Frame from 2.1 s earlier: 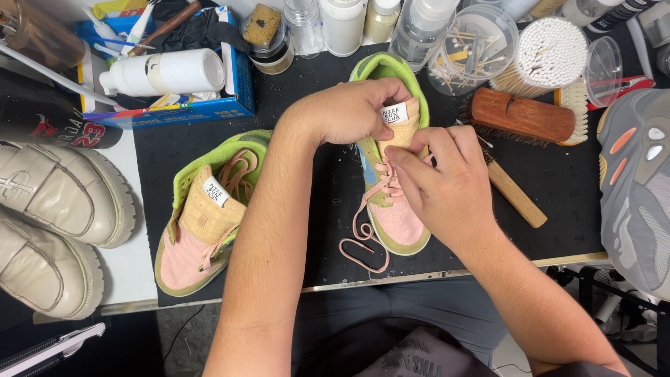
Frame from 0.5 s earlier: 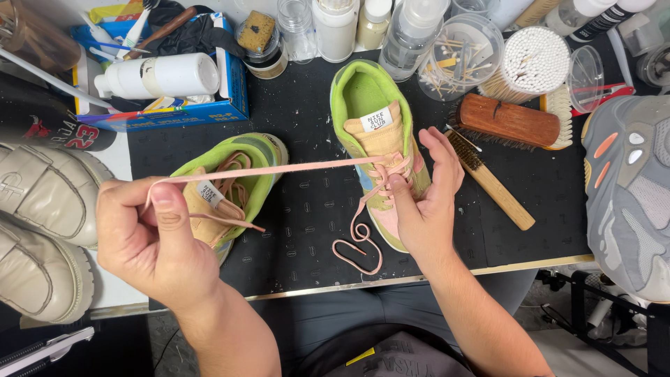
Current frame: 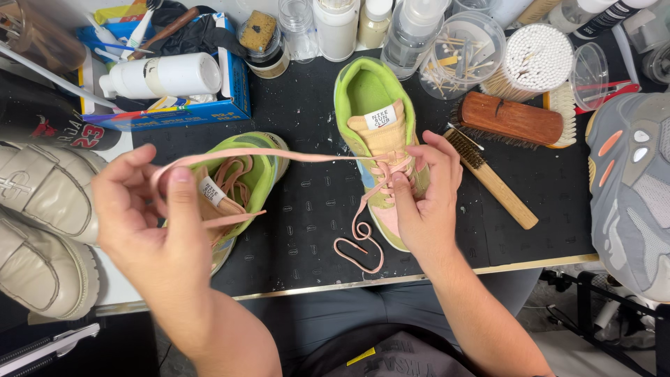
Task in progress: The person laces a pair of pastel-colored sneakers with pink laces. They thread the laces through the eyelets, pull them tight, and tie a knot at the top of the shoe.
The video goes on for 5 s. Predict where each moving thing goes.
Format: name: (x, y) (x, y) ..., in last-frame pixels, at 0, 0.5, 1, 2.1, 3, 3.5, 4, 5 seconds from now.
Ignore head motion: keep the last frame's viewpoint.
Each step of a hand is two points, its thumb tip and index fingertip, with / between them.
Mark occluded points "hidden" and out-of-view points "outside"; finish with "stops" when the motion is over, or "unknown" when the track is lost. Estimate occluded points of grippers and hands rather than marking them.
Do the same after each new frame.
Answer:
pink shoelace: (381, 173) (386, 177) (386, 179) (393, 176) (399, 176) (400, 175) (396, 175) (394, 175)
left hand: (173, 169)/(150, 159) (365, 162)/(349, 152) (367, 166)/(354, 163) (371, 132)/(357, 115) (401, 154)/(401, 148) (400, 157)/(400, 151) stops
right hand: (400, 176)/(411, 150) (411, 162)/(406, 144) (410, 157)/(414, 151) (420, 145)/(405, 129) (425, 124)/(423, 122) (423, 122)/(418, 120) (423, 129)/(418, 125) (418, 119)/(412, 114)

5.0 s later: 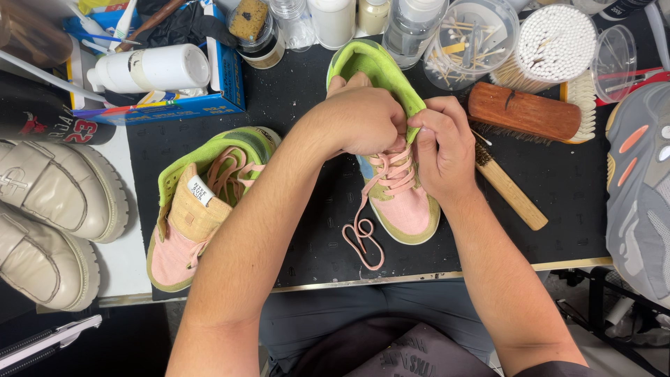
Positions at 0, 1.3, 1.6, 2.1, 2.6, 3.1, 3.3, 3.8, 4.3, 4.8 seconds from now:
pink and green sneaker: (387, 143) (390, 145) (388, 141) (390, 145) (392, 144) (382, 148) (383, 151) (386, 152) (383, 154) (374, 158)
pink shoelace: (393, 172) (394, 174) (394, 169) (399, 177) (400, 172) (387, 176) (384, 180) (389, 179) (388, 181) (375, 185)
left hand: (398, 148)/(397, 147) (376, 142)/(371, 120) (372, 143)/(365, 118) (391, 136)/(388, 135) (394, 135)/(386, 127) (381, 142)/(366, 138) (374, 147)/(365, 138) (379, 155)/(351, 143) (374, 159)/(369, 134) (372, 170)/(360, 168)
right hand: (418, 114)/(410, 109) (405, 149)/(415, 139) (409, 140)/(417, 130) (411, 155)/(413, 114) (412, 135)/(413, 128) (398, 146)/(392, 128) (400, 145)/(408, 139) (399, 146)/(405, 139) (393, 119)/(376, 82) (377, 128)/(383, 108)

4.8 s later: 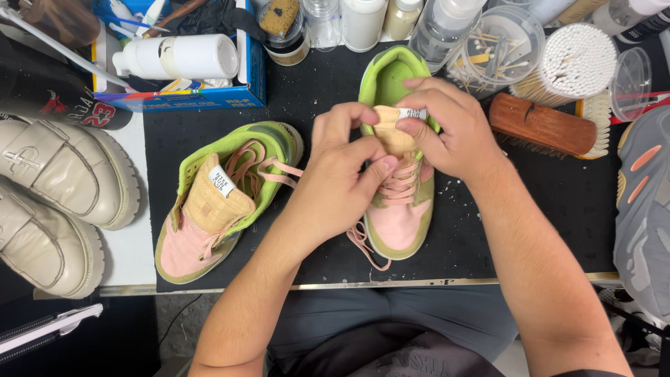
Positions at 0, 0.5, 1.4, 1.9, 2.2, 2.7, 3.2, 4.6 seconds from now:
pink and green sneaker: (398, 153) (407, 159) (425, 159) stops
pink shoelace: (397, 180) (399, 188) (422, 194) (424, 195) (422, 193) (403, 195) (402, 195) (432, 186)
left hand: (394, 165)/(382, 162) (278, 239)/(285, 268) (370, 301)/(332, 268) (341, 171)/(347, 159) (379, 156)/(377, 146) (397, 182)/(378, 179) (396, 172)/(376, 173) (394, 174)/(397, 156)
right hand: (400, 124)/(407, 105) (396, 128)/(407, 115) (404, 278)/(411, 273) (463, 309)/(472, 290) (450, 223)/(457, 217) (418, 178)/(420, 170) (417, 180)/(416, 171) outside

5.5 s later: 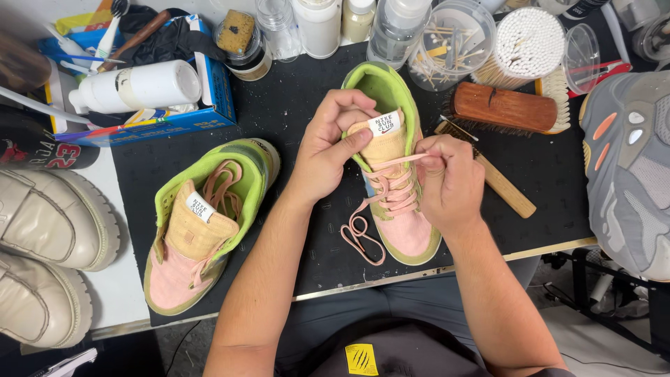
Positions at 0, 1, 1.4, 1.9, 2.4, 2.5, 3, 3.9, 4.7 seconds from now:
pink shoelace: (396, 184) (399, 184) (394, 187) (394, 186) (382, 192) (387, 189) (396, 192) (393, 191) (402, 187)
left hand: (372, 132)/(374, 108) (348, 182)/(344, 176) (346, 244)/(345, 234) (308, 218)/(312, 211) (350, 222)/(352, 218) (350, 226)/(352, 221) (323, 236)/(323, 232) (361, 246)/(361, 239) (334, 240)/(335, 230)
right hand: (421, 140)/(430, 141) (455, 143)/(471, 143) (453, 125)/(477, 124) (405, 118)/(413, 109) (388, 192)/(392, 180) (397, 190)/(396, 179) (412, 188)/(417, 176) (407, 176)/(415, 177) (494, 156)/(507, 142)

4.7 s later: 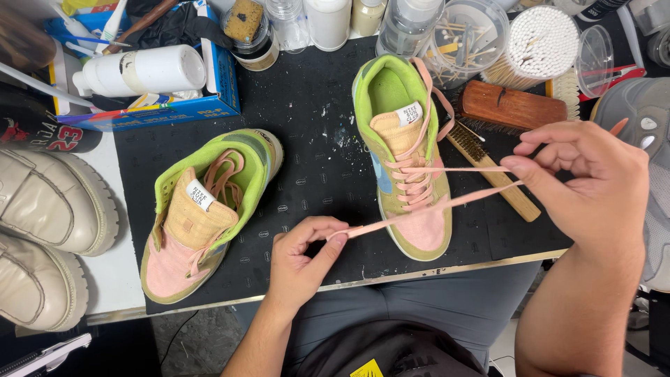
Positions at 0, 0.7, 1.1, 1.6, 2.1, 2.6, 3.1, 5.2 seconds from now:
left hand: (341, 236)/(343, 225) (407, 171)/(400, 163) (402, 171)/(399, 159) (406, 178)/(402, 168) (403, 174)/(401, 44) (402, 176)/(435, 87) (399, 175)/(430, 101) (424, 135)/(437, 100)
right hand: (513, 157)/(528, 143) (415, 140)/(398, 110) (404, 131)/(395, 107) (398, 131)/(396, 110) (436, 132)/(438, 121) (421, 170)/(418, 152) (415, 170)/(409, 147) unknown

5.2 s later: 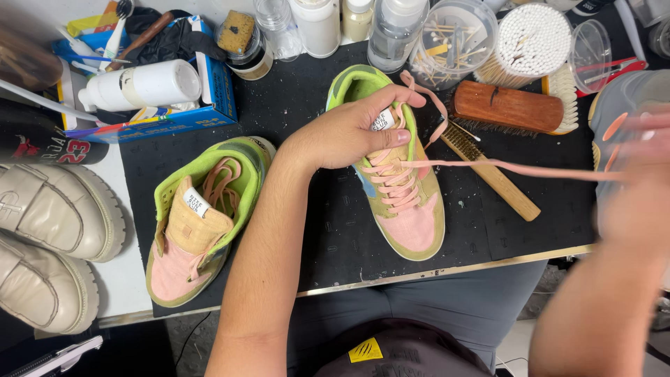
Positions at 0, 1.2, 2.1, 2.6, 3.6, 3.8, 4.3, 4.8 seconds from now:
pink and green sneaker: (389, 162) (392, 162) (393, 162) (393, 162) (396, 168) (400, 170) (399, 169) (396, 179)
left hand: (412, 139)/(425, 105) (412, 143)/(425, 106) (388, 171)/(432, 109) (389, 164)/(427, 108) (390, 175)/(434, 111) (396, 169)/(438, 108) (392, 178)/(427, 115) (398, 165)/(423, 123)

